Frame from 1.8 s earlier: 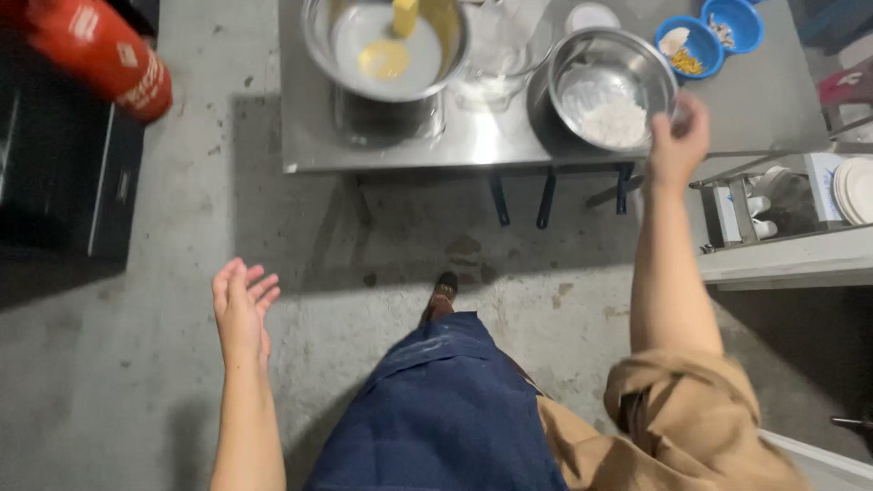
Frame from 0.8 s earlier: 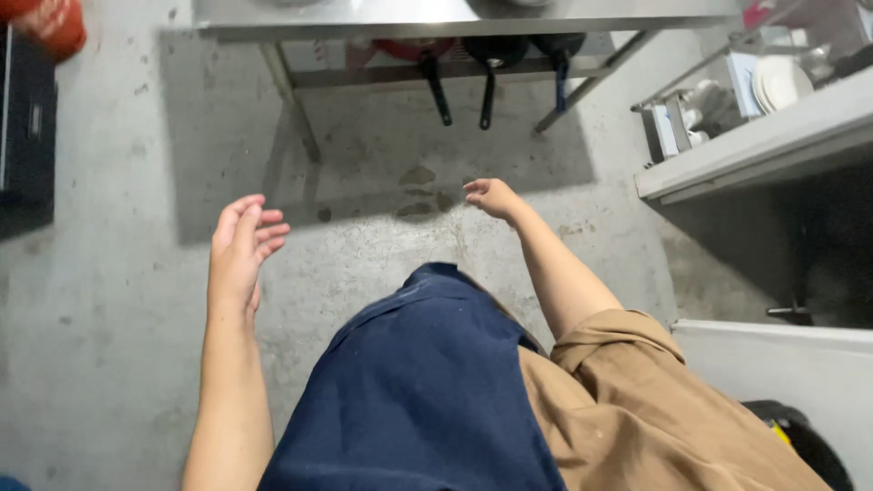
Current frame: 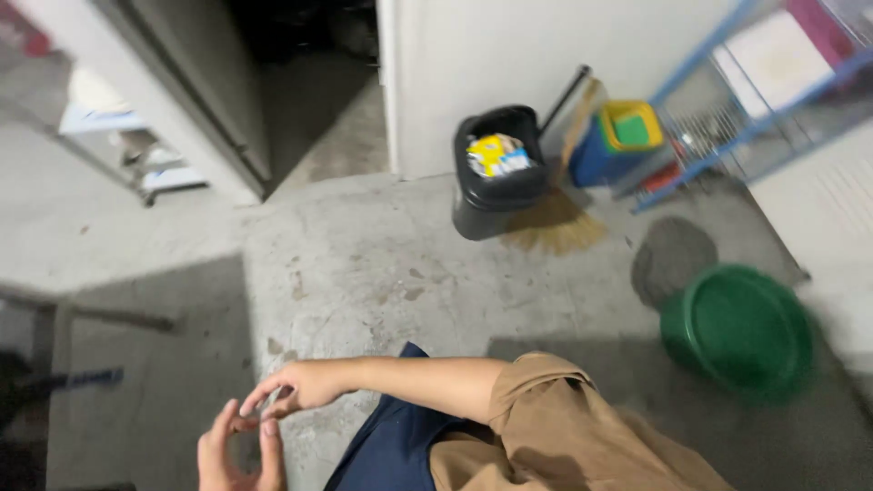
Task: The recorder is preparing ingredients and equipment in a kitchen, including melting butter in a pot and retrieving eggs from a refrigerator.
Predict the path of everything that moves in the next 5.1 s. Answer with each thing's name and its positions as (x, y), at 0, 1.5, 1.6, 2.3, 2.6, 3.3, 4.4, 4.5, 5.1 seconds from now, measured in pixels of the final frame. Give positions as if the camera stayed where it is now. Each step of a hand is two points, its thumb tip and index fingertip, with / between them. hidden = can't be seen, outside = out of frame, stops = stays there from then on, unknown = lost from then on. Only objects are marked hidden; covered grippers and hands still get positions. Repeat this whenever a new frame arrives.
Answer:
steel saucepan with dark handle: hidden hidden hidden hidden hidden hidden (709, 129) (697, 130) (746, 160)
left hand: (268, 422)/(230, 406) (681, 348)/(693, 334) (680, 327)/(690, 320) (827, 295)/(857, 304) (867, 277)/(872, 279) (774, 211)/(761, 212) (712, 152)/(710, 142) (701, 148)/(703, 138) (741, 190)/(744, 191)
right hand: (267, 418)/(245, 409) (657, 345)/(650, 331) (665, 330)/(658, 322) (820, 258)/(797, 236) outside (825, 253)/(823, 255) (803, 198)/(795, 195) stops

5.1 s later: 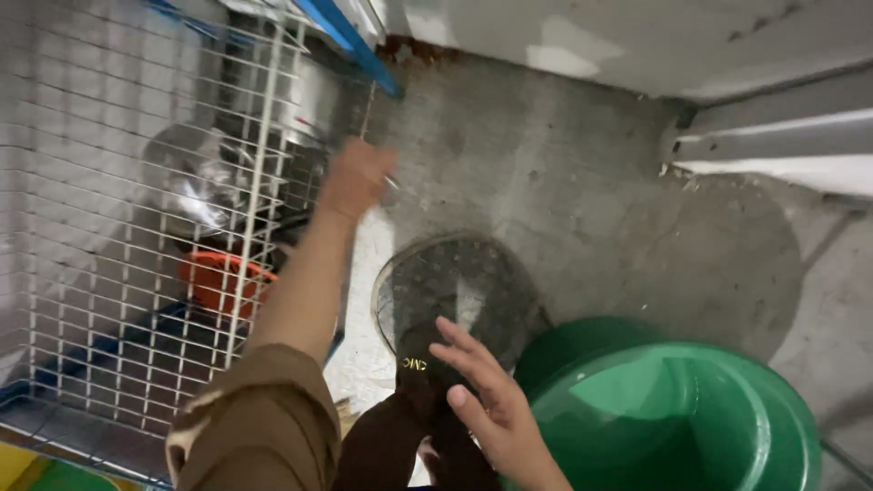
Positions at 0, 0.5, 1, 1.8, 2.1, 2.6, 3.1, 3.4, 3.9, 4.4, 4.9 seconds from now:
steel saucepan with dark handle: (303, 109) (428, 215) outside hidden hidden hidden hidden hidden hidden hidden hidden
left hand: (382, 171)/(389, 167) (487, 347)/(486, 343) outside unknown
right hand: (453, 390)/(435, 349) (593, 427)/(574, 385) outside unknown

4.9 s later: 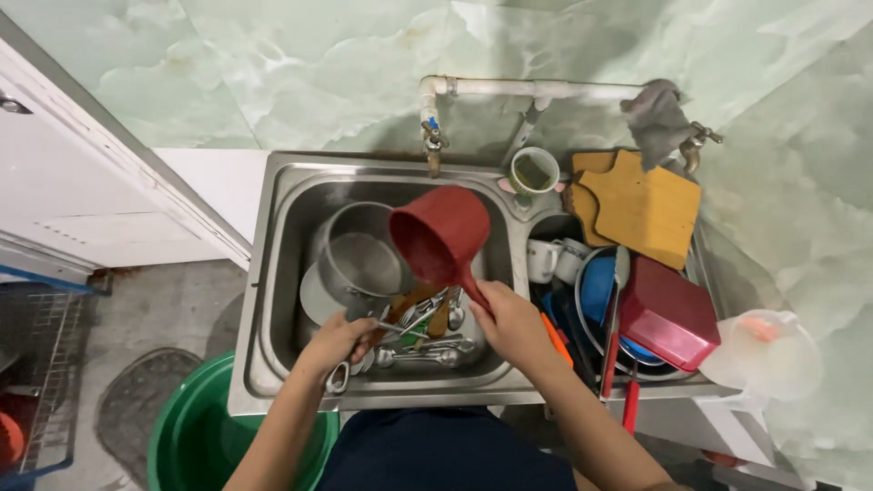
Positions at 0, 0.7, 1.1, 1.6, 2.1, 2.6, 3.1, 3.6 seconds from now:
steel saucepan with dark handle: (364, 254) (372, 265) (318, 243) (327, 261) (326, 253) (273, 216) (276, 209) (254, 243)
red plastic water dipper: (441, 235) (420, 218) (392, 235) stops
left hand: (374, 320)/(363, 339) (361, 350)/(348, 365) (323, 338)/(309, 321) (318, 352)/(303, 337) (275, 366)/(269, 349) (203, 354)/(189, 326) (210, 382)/(191, 346) (334, 405)/(317, 393)
right hand: (472, 305)/(471, 284) (439, 251)/(446, 245) (404, 259)/(399, 244) (356, 288)/(355, 267) (356, 283)/(355, 255) (383, 203)/(365, 199) (407, 285)/(384, 261) (473, 228)/(435, 242)

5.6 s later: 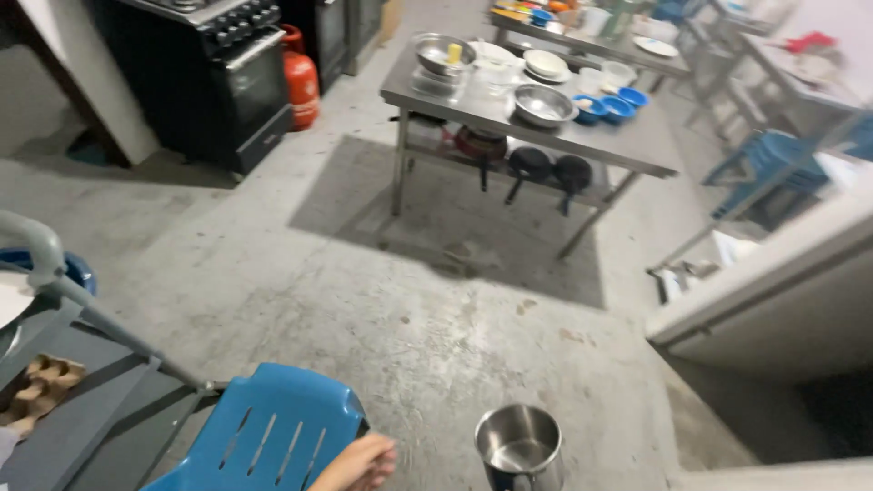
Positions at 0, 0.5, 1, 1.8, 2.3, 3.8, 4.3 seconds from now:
steel saucepan with dark handle: hidden hidden (336, 139) outside outside hidden hidden

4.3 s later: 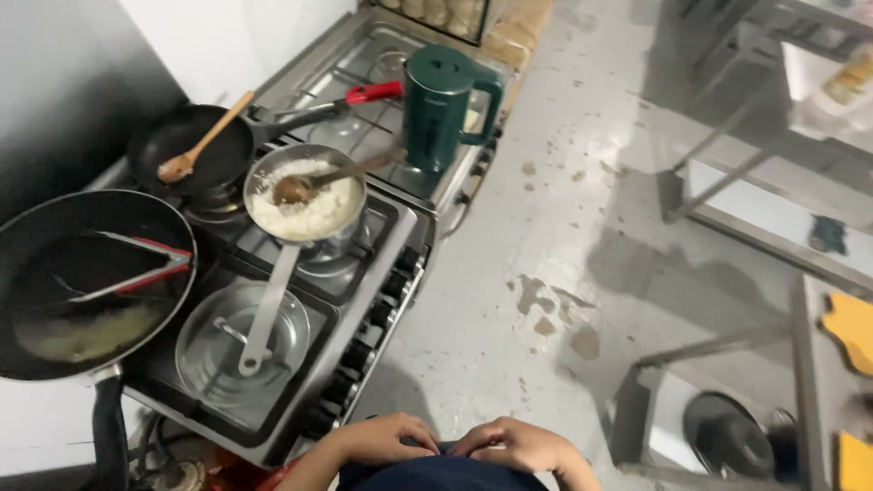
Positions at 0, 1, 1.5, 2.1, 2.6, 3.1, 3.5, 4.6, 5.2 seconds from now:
red long-nosed gas lighter: (368, 94) (366, 92) (387, 34) (249, 226) outside outside outside outside outside
right hand: (477, 461)/(460, 461) (388, 110)/(365, 94) (403, 44)/(388, 39) (289, 231)/(264, 226) outside outside outside outside outside

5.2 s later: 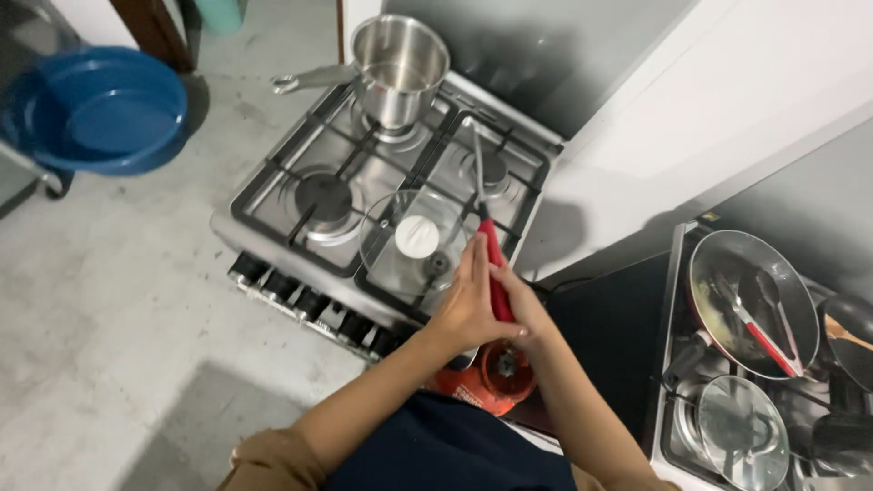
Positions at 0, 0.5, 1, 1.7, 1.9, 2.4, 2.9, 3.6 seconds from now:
red long-nosed gas lighter: (491, 248) (478, 239) (472, 235) (479, 199) (479, 201) (477, 198) (477, 199) (507, 219)
left hand: (522, 335)/(476, 236) (512, 326)/(475, 229) (505, 318)/(473, 229) (337, 341)/(324, 335) (362, 341)/(342, 333) (359, 333)/(350, 329) (336, 324)/(362, 343) (297, 353)/(335, 373)
right hand: (496, 261)/(485, 244) (482, 270)/(477, 244) (475, 264)/(470, 240) (487, 226)/(486, 193) (489, 226)/(488, 185) (483, 228)/(484, 196) (483, 228)/(484, 196) (514, 250)/(515, 206)

